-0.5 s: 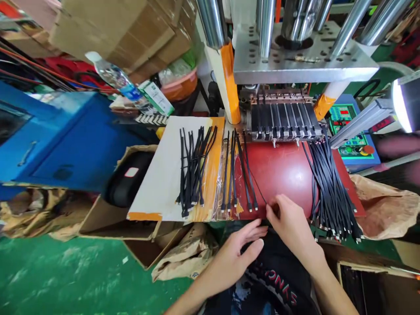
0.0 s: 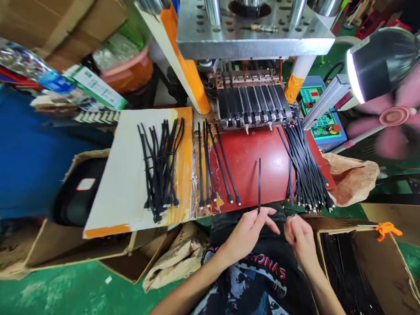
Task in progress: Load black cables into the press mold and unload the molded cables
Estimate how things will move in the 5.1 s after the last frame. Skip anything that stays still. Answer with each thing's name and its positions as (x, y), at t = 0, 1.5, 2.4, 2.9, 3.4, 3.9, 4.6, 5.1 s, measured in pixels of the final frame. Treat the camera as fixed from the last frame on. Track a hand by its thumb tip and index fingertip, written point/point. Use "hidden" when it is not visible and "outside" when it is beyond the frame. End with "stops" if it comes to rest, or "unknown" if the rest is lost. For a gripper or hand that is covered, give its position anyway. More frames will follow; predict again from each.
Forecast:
flat black cable: (260, 186) (246, 186) (233, 152) (240, 93) (243, 94) (246, 102) (241, 102) (241, 102)
flat black cable: (289, 179) (270, 196) (242, 157) (245, 97) (247, 96) (251, 103) (247, 102) (247, 102)
flat black cable: (227, 166) (227, 166) (227, 166) (227, 166) (227, 166) (227, 166) (227, 166) (238, 165)
left hand: (269, 207)/(279, 222) (256, 179)/(264, 178) (239, 106)/(239, 114) (241, 128)/(247, 113) (251, 137)/(252, 116) (252, 126)/(249, 103) (237, 139)/(244, 123) (246, 237)/(251, 227)
right hand: (290, 218)/(290, 236) (257, 202)/(244, 193) (235, 196)/(249, 205) (235, 96)/(248, 105) (238, 95)/(248, 101) (257, 104)/(248, 101) (251, 137)/(247, 133) (253, 198)/(254, 202)

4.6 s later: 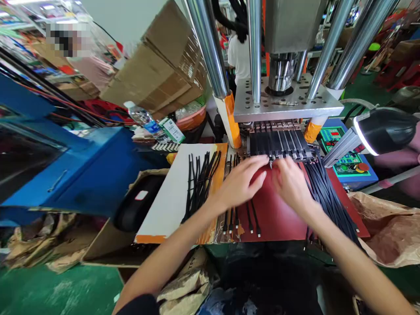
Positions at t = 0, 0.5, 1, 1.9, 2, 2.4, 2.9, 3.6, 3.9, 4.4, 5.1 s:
flat black cable: (254, 213) (262, 194) (266, 229) (296, 223) (298, 224) (281, 225) (280, 218) (280, 190) (287, 144) (282, 141) (286, 144)
flat black cable: (309, 211) (309, 211) (309, 211) (301, 230) (301, 232) (284, 233) (286, 221) (284, 191) (290, 145) (286, 142) (290, 144)
left hand: (264, 173)/(270, 161) (266, 272)/(271, 263) (267, 251)/(273, 243) (290, 268)/(298, 288) (287, 267)/(294, 275) (285, 215)/(288, 220) (288, 219)/(290, 223) (281, 148)/(275, 153) (275, 138)/(275, 131) (283, 168)/(287, 152) (293, 162)/(288, 146)
right hand: (275, 171)/(271, 167) (274, 230)/(274, 235) (278, 280)/(284, 297) (289, 242)/(278, 245) (284, 240)/(275, 246) (273, 242)/(264, 242) (279, 229)/(272, 229) unknown

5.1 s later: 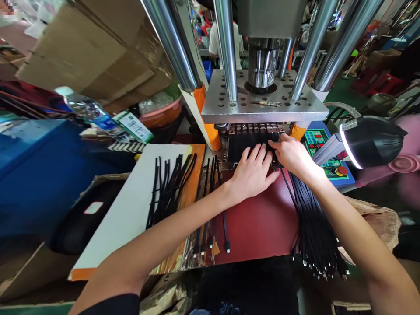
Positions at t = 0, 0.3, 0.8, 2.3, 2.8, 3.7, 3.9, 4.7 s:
flat black cable: (224, 223) (224, 223) (224, 223) (282, 240) (273, 256) (270, 235) (266, 219) (281, 145)
flat black cable: hidden hidden hidden (280, 250) (282, 258) (276, 230) (270, 219) (284, 146)
left hand: (277, 170)/(271, 151) (266, 143)/(265, 132) (252, 224)/(265, 203) (280, 297)/(285, 290) (282, 252)/(285, 257) (287, 234)/(283, 237) (286, 182)/(277, 190) (276, 170)/(283, 159)
right hand: (278, 147)/(270, 142) (270, 129)/(265, 126) (251, 216)/(249, 208) (279, 259)/(268, 266) (277, 270)/(264, 263) (264, 243)/(263, 255) (258, 256)/(265, 273) (275, 139)/(283, 145)

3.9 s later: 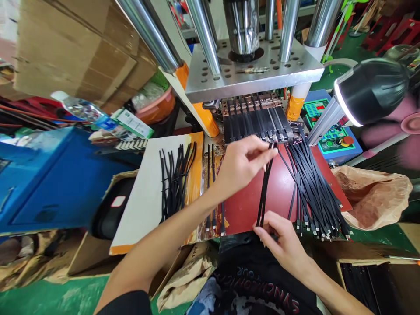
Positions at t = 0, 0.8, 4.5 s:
flat black cable: (262, 191) (276, 118) hidden
flat black cable: (266, 191) (279, 120) hidden
left hand: (278, 153)/(271, 163) (272, 147)/(278, 135) (269, 232)/(273, 227)
right hand: (259, 225)/(267, 238) (268, 114)/(278, 121) (349, 241)/(333, 238)

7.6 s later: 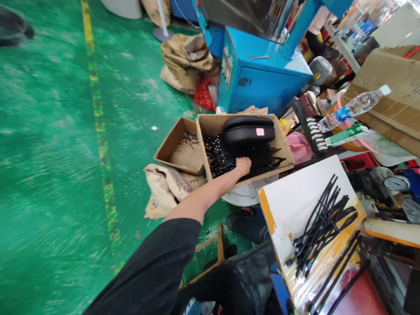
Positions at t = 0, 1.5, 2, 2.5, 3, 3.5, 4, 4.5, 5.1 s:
large bundle of black cables: (246, 164) (246, 161) (266, 144) (327, 142) outside (340, 296) outside stops
left hand: (251, 169)/(248, 164) (261, 166)/(256, 162) (283, 154)/(271, 149) (336, 145)/(315, 141) outside (368, 286)/(361, 268) (349, 297)/(337, 287) (321, 313)/outside outside/(349, 278)

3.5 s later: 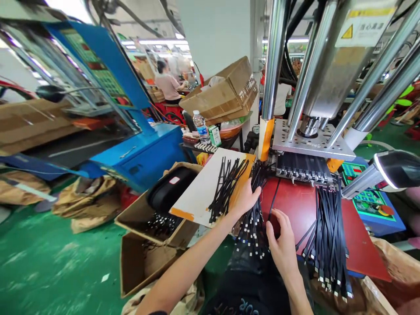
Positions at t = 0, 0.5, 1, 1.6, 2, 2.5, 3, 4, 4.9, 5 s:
bunch of molded black cables: hidden hidden hidden (299, 153) (301, 160) (328, 251) (325, 255) (223, 185) (243, 178) (243, 178)
flat black cable: hidden hidden hidden hidden hidden hidden hidden hidden (344, 240) (351, 248)
left hand: (260, 187)/(258, 182) (238, 203)/(238, 206) (236, 225)/(236, 234) (251, 207)/(248, 195) (252, 203)/(249, 187) (294, 253)/(331, 256) (328, 296)/outside (214, 210)/(214, 201) (259, 187)/(254, 195) (261, 185)/(254, 194)
right hand: (270, 222)/(270, 212) (271, 225)/(270, 215) (293, 238)/(287, 229) (305, 150)/(305, 150) (319, 158)/(318, 158) (328, 215)/(325, 219) outside unknown

